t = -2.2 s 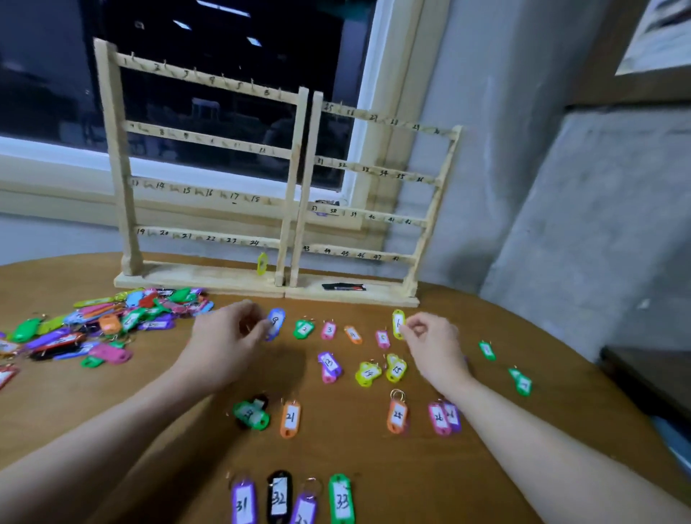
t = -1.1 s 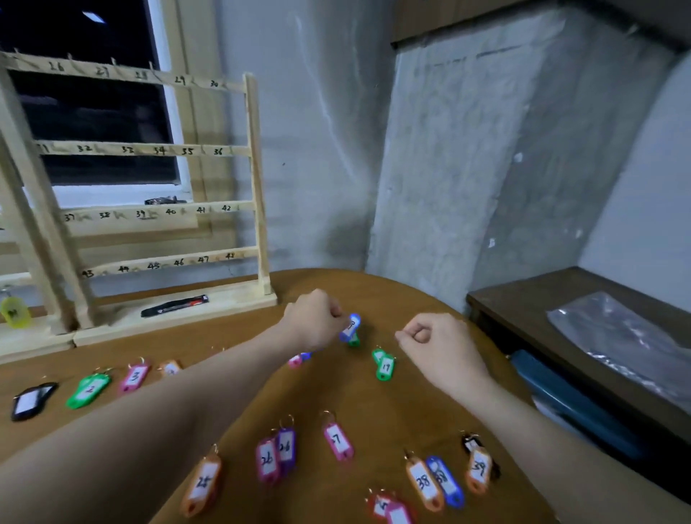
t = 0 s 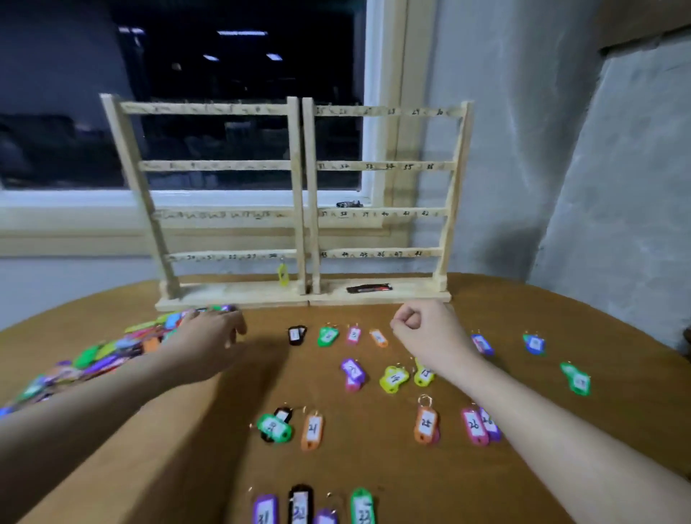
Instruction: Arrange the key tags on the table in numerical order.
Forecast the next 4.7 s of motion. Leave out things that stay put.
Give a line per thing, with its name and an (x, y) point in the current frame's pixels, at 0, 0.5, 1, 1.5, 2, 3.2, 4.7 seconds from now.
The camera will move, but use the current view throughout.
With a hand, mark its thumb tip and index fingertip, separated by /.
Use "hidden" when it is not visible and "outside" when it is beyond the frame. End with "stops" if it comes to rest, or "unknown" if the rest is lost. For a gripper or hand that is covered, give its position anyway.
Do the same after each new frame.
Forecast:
pink key tag 27: (148, 374) (148, 374) (123, 368) (122, 357) (122, 345) (125, 348) (457, 379)
purple key tag 8: (190, 344) (190, 344) (190, 344) (200, 337) (195, 338) (208, 339) (503, 337)
left hand: (247, 341)/(244, 331) (144, 364)/(135, 362) (146, 365)/(148, 365) (144, 355)/(150, 360) (127, 344)/(131, 358) (135, 347)/(136, 350) (441, 366)/(439, 372)
right hand: (396, 325)/(399, 336) (227, 350)/(225, 353) (182, 342)/(188, 333) (201, 329)/(203, 340) (196, 333)/(197, 327) (203, 336)/(203, 336) (513, 329)/(514, 344)

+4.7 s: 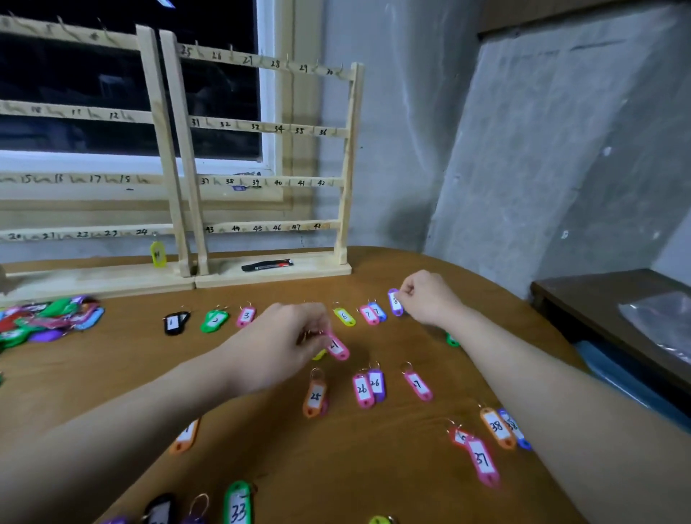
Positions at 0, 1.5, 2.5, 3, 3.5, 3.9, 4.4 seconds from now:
pink key tag 27: (336, 347) (419, 381) (348, 397) hidden hidden hidden hidden
pink key tag 11: hidden hidden hidden (38, 322) (18, 320) (12, 323) (12, 323)
left hand: (330, 336)/(327, 343) (411, 355)/(423, 353) outside outside outside outside outside
right hand: (404, 294)/(404, 308) (460, 330)/(486, 356) (45, 366)/(52, 381) (32, 328)/(51, 319) (41, 318)/(42, 335) (31, 325)/(32, 328) (43, 313)/(37, 318)

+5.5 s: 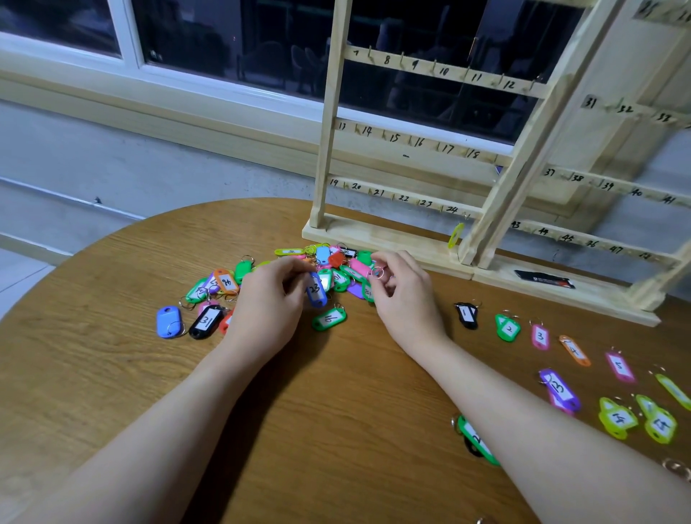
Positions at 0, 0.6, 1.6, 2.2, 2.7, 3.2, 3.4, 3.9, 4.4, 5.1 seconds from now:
blue key tag 23: (316, 290) (315, 288) (315, 291) (355, 306) (389, 361) (382, 357) (380, 356) (384, 367) (586, 472) (608, 476)
pink key tag 11: (362, 268) (358, 267) (365, 268) (450, 276) (519, 362) (469, 359) (465, 360) stops
left hand: (302, 274)/(316, 269) (301, 273)/(315, 270) (302, 273)/(316, 269) (353, 292)/(360, 291) (387, 345)/(398, 351) (383, 341)/(394, 344) (382, 339)/(394, 342) (382, 355)/(384, 356) (578, 445)/(580, 447) (600, 436)/(606, 436)
right hand: (374, 276)/(369, 259) (366, 268)/(362, 268) (374, 271)/(368, 272) (454, 274)/(451, 267) (517, 343)/(520, 346) (460, 335)/(463, 345) (456, 335)/(455, 343) (488, 333)/(492, 344) outside outside

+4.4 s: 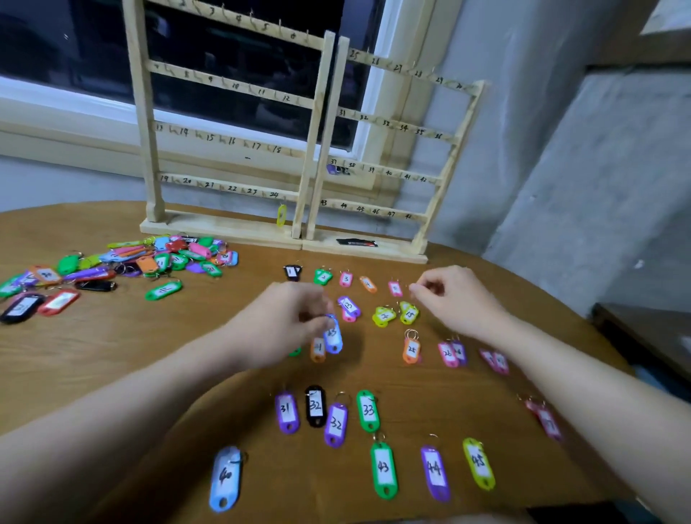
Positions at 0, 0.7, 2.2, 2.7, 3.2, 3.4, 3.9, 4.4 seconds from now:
blue key tag 23: (333, 335) (370, 350) stops
green key tag 16: (164, 290) (164, 290) hidden (157, 265) (156, 265) (152, 264) (159, 261) (170, 265)
green key tag 18: (211, 269) (211, 269) hidden (219, 267) (203, 260) (195, 259) (208, 270) (218, 279)
orange key tag: (147, 264) (147, 264) (211, 257) (216, 261) stops
left hand: (330, 322)/(329, 322) (362, 324)/(367, 324) (160, 263)/(144, 266) (149, 259)/(140, 275) (145, 253)/(143, 274) (140, 248)/(142, 263) (150, 256)/(154, 262) (158, 260)/(168, 264)
right hand: (413, 286)/(417, 304) (440, 314)/(447, 335) (210, 262)/(214, 269) (215, 262)/(223, 267) (215, 252)/(217, 274) (206, 254)/(205, 273) (213, 261)/(208, 261) (220, 263)/(208, 263)

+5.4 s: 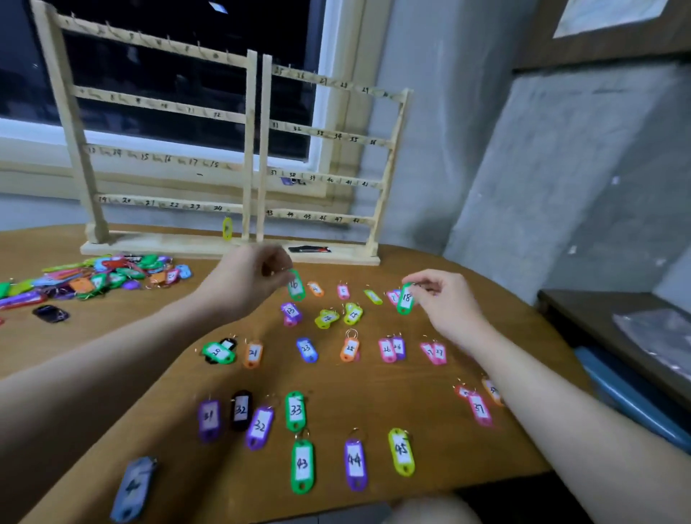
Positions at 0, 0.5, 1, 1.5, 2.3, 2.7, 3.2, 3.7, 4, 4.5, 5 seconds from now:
green key tag 16: (295, 284) (390, 307) (385, 319) stops
green key tag 18: (406, 298) (491, 307) (467, 315) (448, 319) stops
purple key tag 5: (134, 285) (134, 285) (134, 285) (134, 285) (134, 285) (134, 285) (133, 283) (132, 280) (131, 279) (143, 279) (145, 278)
light blue key tag 6: (184, 271) (184, 271) (184, 271) (184, 271) (184, 271) (184, 271) (181, 274) (178, 276) (183, 276) (192, 276) (193, 258)
left hand: (289, 278)/(287, 277) (387, 297)/(389, 296) (389, 303)/(387, 305) (362, 279)/(359, 286) (136, 293)/(137, 291) (144, 279)/(139, 267) (136, 279)/(138, 278) (110, 255)/(110, 262) (112, 254)/(114, 262) (125, 269)/(128, 268) (123, 269)/(136, 260)
right hand: (413, 288)/(401, 285) (498, 298)/(494, 294) (469, 302)/(464, 302) (446, 302)/(439, 304) (259, 278)/(255, 283) (173, 273)/(183, 267) (155, 268)/(162, 272) (161, 277)/(166, 269) (191, 275)/(189, 280) (208, 273)/(202, 281) (199, 258)/(186, 251)

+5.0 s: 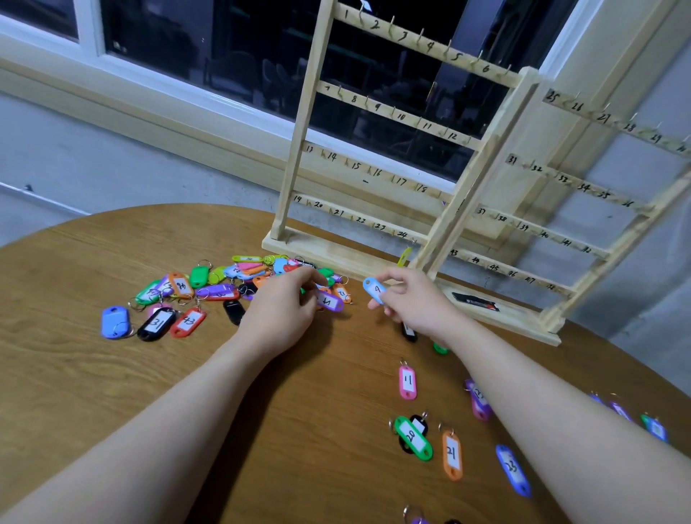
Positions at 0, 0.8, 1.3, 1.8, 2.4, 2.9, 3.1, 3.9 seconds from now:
purple key tag 5: (329, 301) (340, 313) (405, 336) (540, 374) (527, 375) stops
light blue key tag 6: (375, 290) (402, 316) (576, 347) (636, 399) (571, 393) stops
left hand: (314, 288)/(328, 281) (331, 304)/(339, 304) (399, 332)/(407, 328) (535, 361)/(548, 364) (529, 357)/(540, 365) (465, 305)/(468, 306) (380, 293)/(385, 294) (323, 310)/(321, 292)
right hand: (384, 294)/(372, 281) (406, 315)/(410, 311) (579, 353)/(572, 333) (646, 388)/(633, 381) (572, 375)/(577, 381) (557, 345)/(556, 357) (497, 325)/(495, 335) (338, 291)/(340, 294)

